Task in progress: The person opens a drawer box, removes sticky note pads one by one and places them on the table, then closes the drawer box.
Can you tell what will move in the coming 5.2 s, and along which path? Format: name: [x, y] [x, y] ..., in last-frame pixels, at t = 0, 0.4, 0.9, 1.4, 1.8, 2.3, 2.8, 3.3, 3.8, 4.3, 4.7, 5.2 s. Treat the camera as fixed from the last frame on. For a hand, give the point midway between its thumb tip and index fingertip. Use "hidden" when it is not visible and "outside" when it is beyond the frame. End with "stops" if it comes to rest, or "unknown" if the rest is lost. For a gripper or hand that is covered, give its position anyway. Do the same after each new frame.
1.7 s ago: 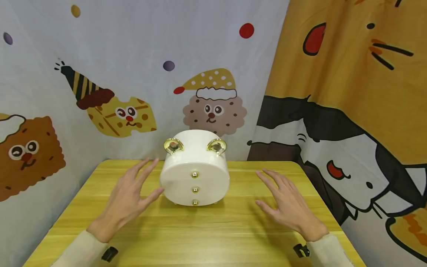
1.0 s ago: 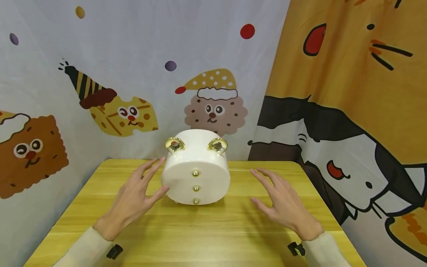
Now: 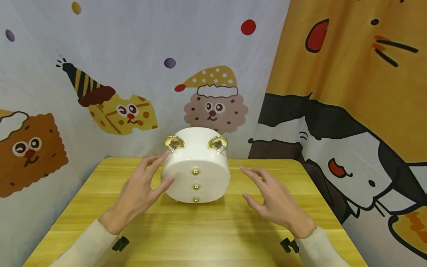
left hand: [170, 167] [173, 166] [175, 164] stops
right hand: [243, 183] [238, 181] [232, 180] [226, 180] [220, 179] [214, 178] [204, 177] [199, 176] stops

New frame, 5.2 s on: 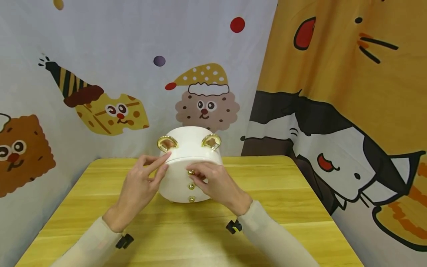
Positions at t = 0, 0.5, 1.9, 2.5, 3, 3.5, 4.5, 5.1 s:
white drawer with gold knob: [189, 169] [189, 170] [189, 172] [189, 174] [189, 175] [189, 176] [189, 179] [189, 180]
right hand: [189, 175] [189, 176] [189, 179] [190, 182] [190, 184] [190, 186] [190, 191] [192, 195]

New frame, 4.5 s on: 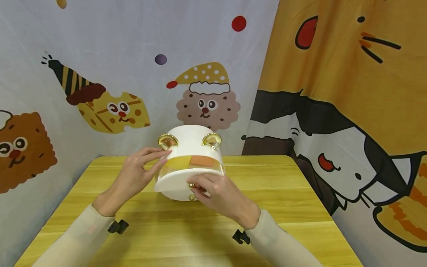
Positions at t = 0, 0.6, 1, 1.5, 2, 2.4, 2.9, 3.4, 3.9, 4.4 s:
white drawer with gold knob: [189, 177] [189, 178] [189, 179] [189, 181] [188, 184] [188, 186] [188, 188] [189, 190] stops
right hand: [190, 189] [192, 193] [191, 197] [192, 201] [192, 205] [191, 208] [191, 212] [191, 216] [191, 221] [190, 224]

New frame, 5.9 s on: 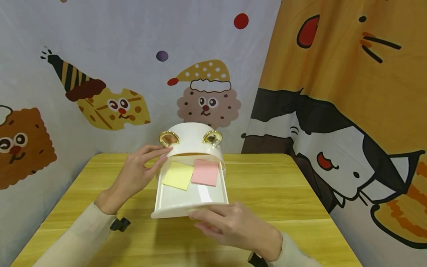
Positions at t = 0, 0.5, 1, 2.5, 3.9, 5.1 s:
right hand: [194, 224] [200, 219] [207, 190] [179, 175] [174, 183] [175, 184]

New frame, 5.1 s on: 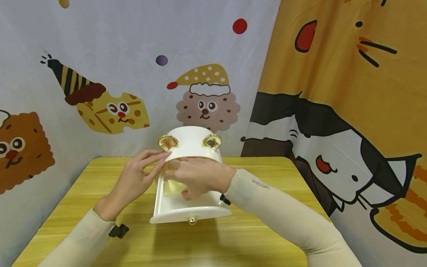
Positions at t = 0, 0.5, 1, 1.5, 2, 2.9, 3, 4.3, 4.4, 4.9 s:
yellow sticky note pad: [173, 185] [174, 185] [175, 184] [180, 181] [184, 181] [189, 180] [189, 179] [201, 176] [203, 176] [211, 174]
right hand: [174, 188] [175, 189] [174, 187] [179, 185] [183, 186] [189, 184] [189, 184] [200, 183] [203, 182] [209, 180]

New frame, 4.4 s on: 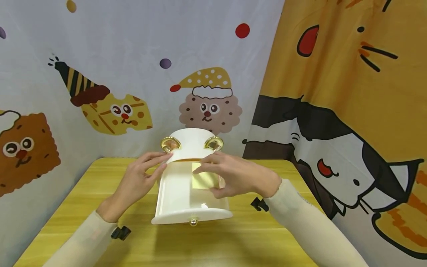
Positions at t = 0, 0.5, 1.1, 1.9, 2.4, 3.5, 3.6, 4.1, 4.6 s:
yellow sticky note pad: [205, 177] [212, 176] [220, 174] [231, 168] [237, 163] [245, 164] [246, 164] [250, 167] [254, 167]
right hand: [204, 184] [211, 182] [221, 179] [231, 171] [237, 167] [246, 167] [247, 168] [251, 170] [255, 170]

